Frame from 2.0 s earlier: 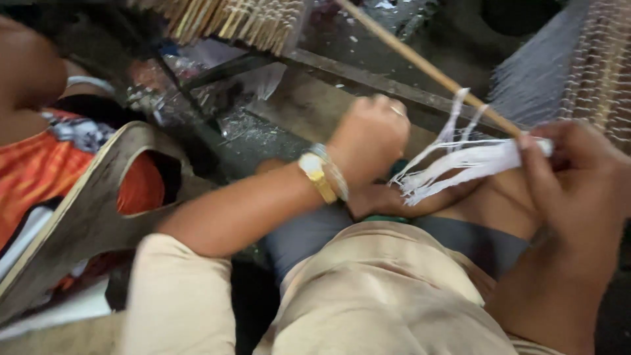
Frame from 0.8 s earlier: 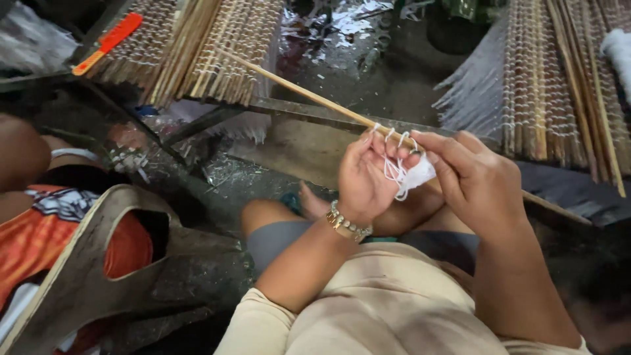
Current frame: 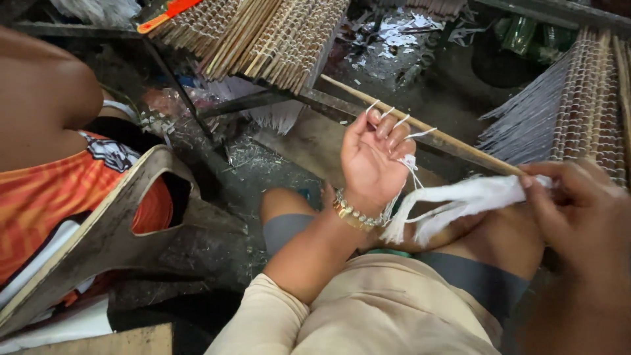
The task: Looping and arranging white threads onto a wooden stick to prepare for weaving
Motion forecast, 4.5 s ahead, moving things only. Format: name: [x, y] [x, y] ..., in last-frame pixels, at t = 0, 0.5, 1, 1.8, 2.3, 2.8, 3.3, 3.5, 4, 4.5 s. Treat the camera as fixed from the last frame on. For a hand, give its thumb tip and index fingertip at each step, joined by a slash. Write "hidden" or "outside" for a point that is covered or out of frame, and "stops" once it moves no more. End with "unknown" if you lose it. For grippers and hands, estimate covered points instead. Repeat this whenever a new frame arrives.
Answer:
long thin wooden stick: [511, 170] [614, 95] [528, 172] [467, 168] [462, 167] [442, 163] [436, 156] [431, 157] [438, 158] [449, 152]
bundle of white threads: [468, 197] [552, 194] [493, 206] [491, 212] [474, 210] [463, 215] [482, 205] [472, 205] stops
left hand: [366, 116]/[373, 124] [332, 157]/[344, 168] [439, 135]/[448, 120] [483, 200]/[480, 198] [451, 177]/[461, 184] [435, 172]/[441, 171] [480, 202]/[472, 198] [457, 188]/[456, 191] [468, 192]/[471, 187] [454, 177]/[457, 177]
right hand: [530, 176]/[525, 172] [568, 168]/[563, 160] [551, 186]/[550, 178] [525, 194]/[519, 181] [527, 198]/[513, 183] [492, 190]/[509, 201] [526, 190]/[508, 189] [513, 196]/[506, 191] [503, 197]/[504, 189] [514, 191]/[513, 183]

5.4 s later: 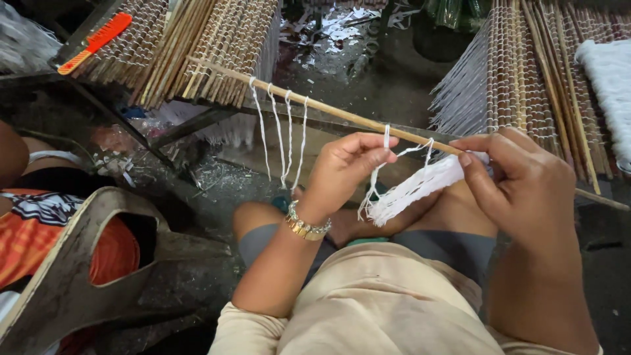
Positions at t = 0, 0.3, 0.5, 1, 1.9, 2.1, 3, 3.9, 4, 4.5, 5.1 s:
long thin wooden stick: [409, 136] [413, 135] [412, 135] [414, 135] [400, 132] [399, 131] [394, 127] [391, 127] [380, 131] [358, 130] [330, 125]
bundle of white threads: [426, 181] [430, 178] [428, 177] [429, 179] [427, 182] [425, 183] [415, 165] [429, 163] [419, 167] [421, 178] [424, 180]
left hand: [384, 151]/[392, 144] [389, 160]/[379, 157] [381, 150]/[386, 148] [384, 147]/[395, 146] [386, 140]/[401, 155] [407, 152]/[397, 150] [312, 114]/[321, 120] [413, 153]/[421, 141] [399, 143]/[413, 135] [407, 165]/[413, 162] [416, 169]/[419, 166]
right hand: [468, 153]/[458, 151] [470, 153]/[461, 152] [470, 153]/[459, 151] [472, 152]/[463, 150] [465, 153]/[456, 151] [464, 153]/[456, 152] [450, 145]/[444, 141] [453, 147]/[443, 138] [445, 153]/[439, 145] [454, 157]/[445, 152] [440, 157]/[451, 158]

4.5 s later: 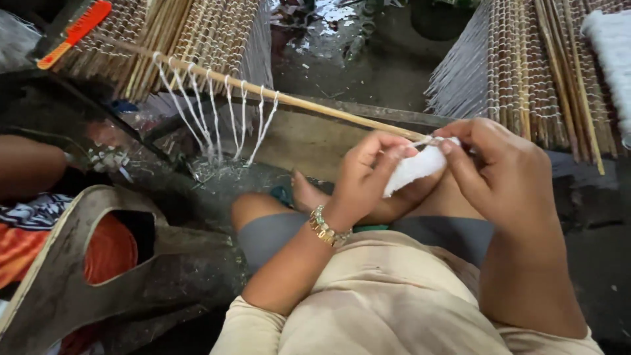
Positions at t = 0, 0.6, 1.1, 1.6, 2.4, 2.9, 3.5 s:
long thin wooden stick: [350, 117] [320, 113] [321, 110] [317, 117] [320, 112] [302, 103] [357, 87]
bundle of white threads: [417, 166] [420, 167] [406, 171] [405, 172] [401, 170] [404, 167] [423, 156]
left hand: [402, 152]/[408, 149] [412, 156]/[415, 153] [392, 148]/[389, 141] [400, 155]/[403, 154] [347, 134]/[361, 137] [330, 118]/[339, 139] [290, 116]/[304, 139]
right hand: [451, 142]/[441, 137] [436, 143]/[448, 144] [427, 145]/[445, 148] [422, 148]/[440, 148] [435, 143]/[421, 129] [426, 142]/[414, 134] [471, 112]/[467, 107]

